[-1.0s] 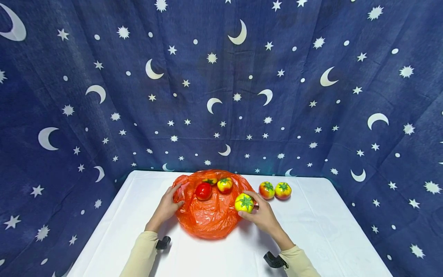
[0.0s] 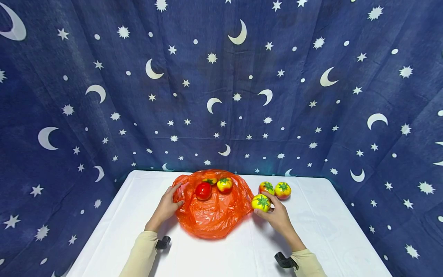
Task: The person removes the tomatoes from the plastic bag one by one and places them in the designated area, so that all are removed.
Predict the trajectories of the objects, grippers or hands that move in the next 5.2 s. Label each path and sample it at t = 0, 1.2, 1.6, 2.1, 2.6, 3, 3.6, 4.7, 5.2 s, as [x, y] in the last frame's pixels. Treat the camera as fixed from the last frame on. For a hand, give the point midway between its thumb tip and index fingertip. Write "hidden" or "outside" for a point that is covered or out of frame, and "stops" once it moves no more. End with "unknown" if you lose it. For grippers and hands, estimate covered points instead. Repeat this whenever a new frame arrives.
right hand: [260, 203] [267, 204] [267, 204] [268, 204] [271, 200] [271, 195] [259, 188] [230, 188] [224, 187]

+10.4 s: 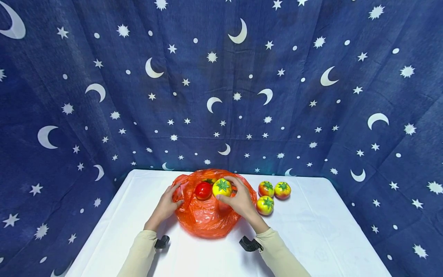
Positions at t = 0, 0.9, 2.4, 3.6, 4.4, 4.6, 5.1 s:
yellow-red tomato: [222, 189] [234, 196] [262, 204] [279, 204] stops
right hand: [221, 188] [232, 194] [262, 205] [281, 203] [285, 203] stops

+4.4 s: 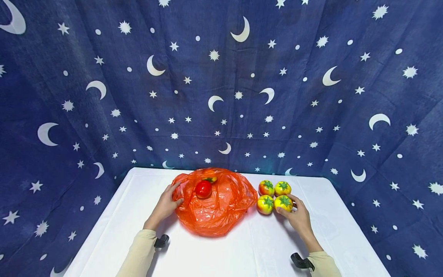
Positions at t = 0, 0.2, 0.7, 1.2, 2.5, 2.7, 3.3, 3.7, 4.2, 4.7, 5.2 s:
right hand: [285, 202] [285, 204] [285, 205] [286, 203] [286, 204] [287, 203] [287, 195] [278, 193] [259, 189] [241, 189] [228, 189]

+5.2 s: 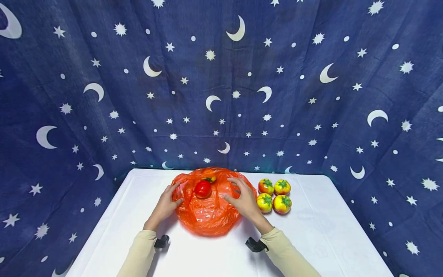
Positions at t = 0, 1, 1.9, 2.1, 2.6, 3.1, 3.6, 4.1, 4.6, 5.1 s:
right hand: [227, 188] [208, 186] [202, 185] [202, 185] [200, 187] [201, 187] [203, 189] stops

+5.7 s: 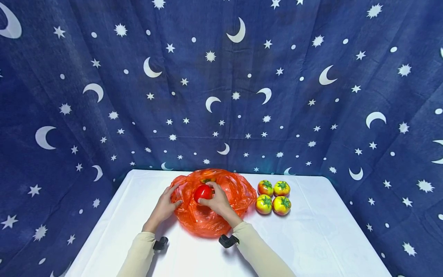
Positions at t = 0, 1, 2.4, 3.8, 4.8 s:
red and yellow tomato: [203, 193] [208, 193] [215, 193] [225, 192] [243, 199]
right hand: [203, 193] [207, 191] [212, 192] [225, 190] [242, 198]

